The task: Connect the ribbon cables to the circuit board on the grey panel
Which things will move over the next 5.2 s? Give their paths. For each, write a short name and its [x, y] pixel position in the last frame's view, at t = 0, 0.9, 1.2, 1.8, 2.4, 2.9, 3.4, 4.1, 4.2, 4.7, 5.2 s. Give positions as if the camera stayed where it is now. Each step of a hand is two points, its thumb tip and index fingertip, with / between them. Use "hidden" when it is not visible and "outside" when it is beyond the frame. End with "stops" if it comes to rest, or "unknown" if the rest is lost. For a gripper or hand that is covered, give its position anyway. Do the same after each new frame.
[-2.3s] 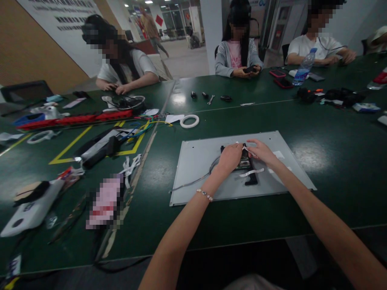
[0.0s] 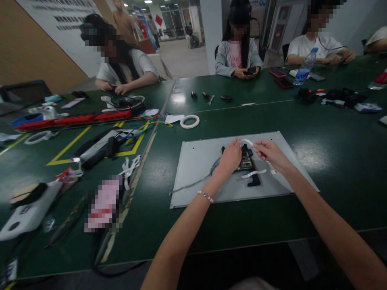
white ribbon strip: [250, 143] [249, 151] stops
right hand: [253, 145]/[253, 148] [253, 153]/[253, 156] [253, 153]/[252, 156] [253, 153]/[253, 156] [254, 154]/[253, 156] [255, 155]/[254, 148] [252, 157]/[251, 144] [256, 158]/[253, 153] [257, 161]/[252, 154] [258, 162]/[251, 155] [256, 158]/[251, 158]

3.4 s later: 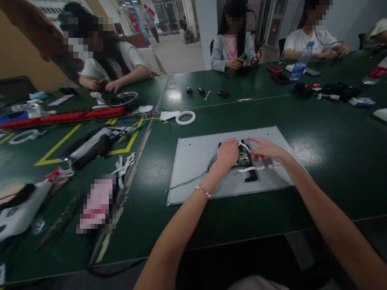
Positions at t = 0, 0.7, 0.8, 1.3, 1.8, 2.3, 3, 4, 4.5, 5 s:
left hand: [237, 146]/[238, 142] [236, 146]/[238, 142] [236, 146]/[238, 142] [237, 146]/[239, 142] [237, 146]/[238, 142] [236, 145]/[238, 144] [237, 146]/[238, 147] [238, 144]/[241, 138] [234, 169]/[240, 170] [249, 172]/[244, 174]
right hand: [249, 153]/[248, 139] [253, 153]/[250, 149] [254, 156]/[249, 150] [255, 157]/[248, 150] [253, 153]/[248, 153] [254, 155]/[247, 153] [260, 161]/[249, 154] [267, 162]/[260, 159] [259, 167]/[259, 165] [258, 169]/[259, 167]

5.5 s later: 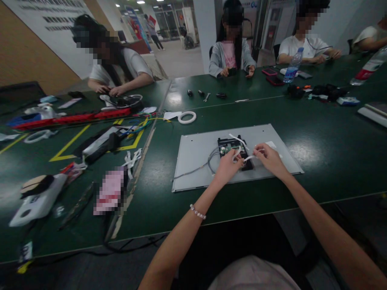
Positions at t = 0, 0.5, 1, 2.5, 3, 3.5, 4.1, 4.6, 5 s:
white ribbon strip: hidden hidden hidden [259, 157] [257, 157] [248, 161] [234, 180] [224, 181] [221, 177]
left hand: [241, 159]/[241, 160] [239, 159]/[241, 158] [239, 163]/[240, 159] [237, 165]/[236, 164] [231, 160]/[231, 161] [237, 169]/[238, 174] [225, 182]/[228, 190] [210, 182]/[216, 183] [207, 180]/[214, 180]
right hand: [255, 151]/[255, 151] [254, 155]/[254, 157] [252, 159]/[251, 155] [264, 158]/[262, 156] [264, 158]/[262, 155] [260, 161]/[256, 152] [245, 181]/[243, 181] [234, 185]/[231, 182] [232, 179]/[231, 180]

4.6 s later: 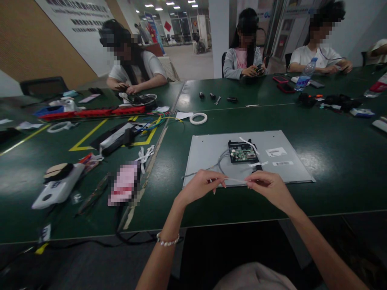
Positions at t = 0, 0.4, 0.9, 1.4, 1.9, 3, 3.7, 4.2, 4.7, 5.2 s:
white ribbon strip: [236, 181] [233, 177] [226, 144] [224, 155] stops
left hand: [223, 180]/[229, 182] [221, 179]/[227, 179] [207, 158]/[210, 153] [221, 163]/[226, 154] [223, 161]/[227, 156] [226, 158]/[224, 146] [229, 166]/[222, 146] [221, 157]/[212, 142] [219, 159]/[214, 146] [220, 160]/[216, 148]
right hand: [248, 185]/[244, 182] [245, 179]/[244, 180] [238, 154]/[236, 155] [230, 167]/[229, 169] [227, 174]/[224, 171] [227, 186]/[222, 173] [231, 183]/[224, 178] [265, 177]/[261, 159] [240, 189]/[244, 170] [240, 181]/[241, 169]

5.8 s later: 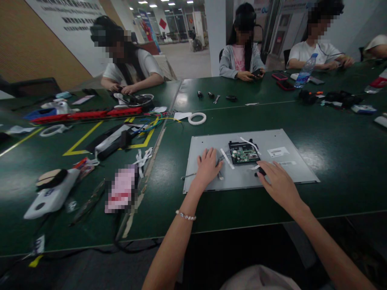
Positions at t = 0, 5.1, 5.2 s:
green circuit board on black bracket: [244, 154] [346, 116] [360, 108]
white ribbon strip: [252, 144] [338, 109] [351, 102]
white ribbon strip: [256, 168] hidden [355, 116]
right hand: [260, 176]/[256, 164] [350, 123]/[353, 115] [361, 117]/[368, 106]

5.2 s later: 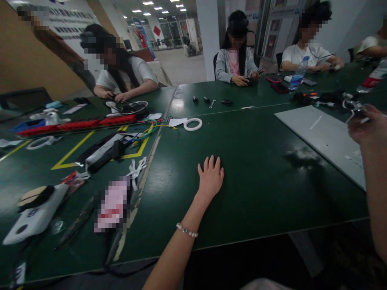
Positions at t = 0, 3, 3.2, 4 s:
green circuit board on black bracket: [357, 109] [227, 180] stops
white ribbon strip: [346, 103] [238, 165] stops
white ribbon strip: [352, 118] [245, 193] stops
white ribbon strip: [316, 123] [305, 123] [246, 135] [208, 166]
left hand: [223, 168]/[219, 157] [223, 155]/[219, 165] stops
right hand: [358, 118]/[364, 106] [302, 120]/[299, 119] [249, 136]/[246, 135] [252, 140]/[253, 126]

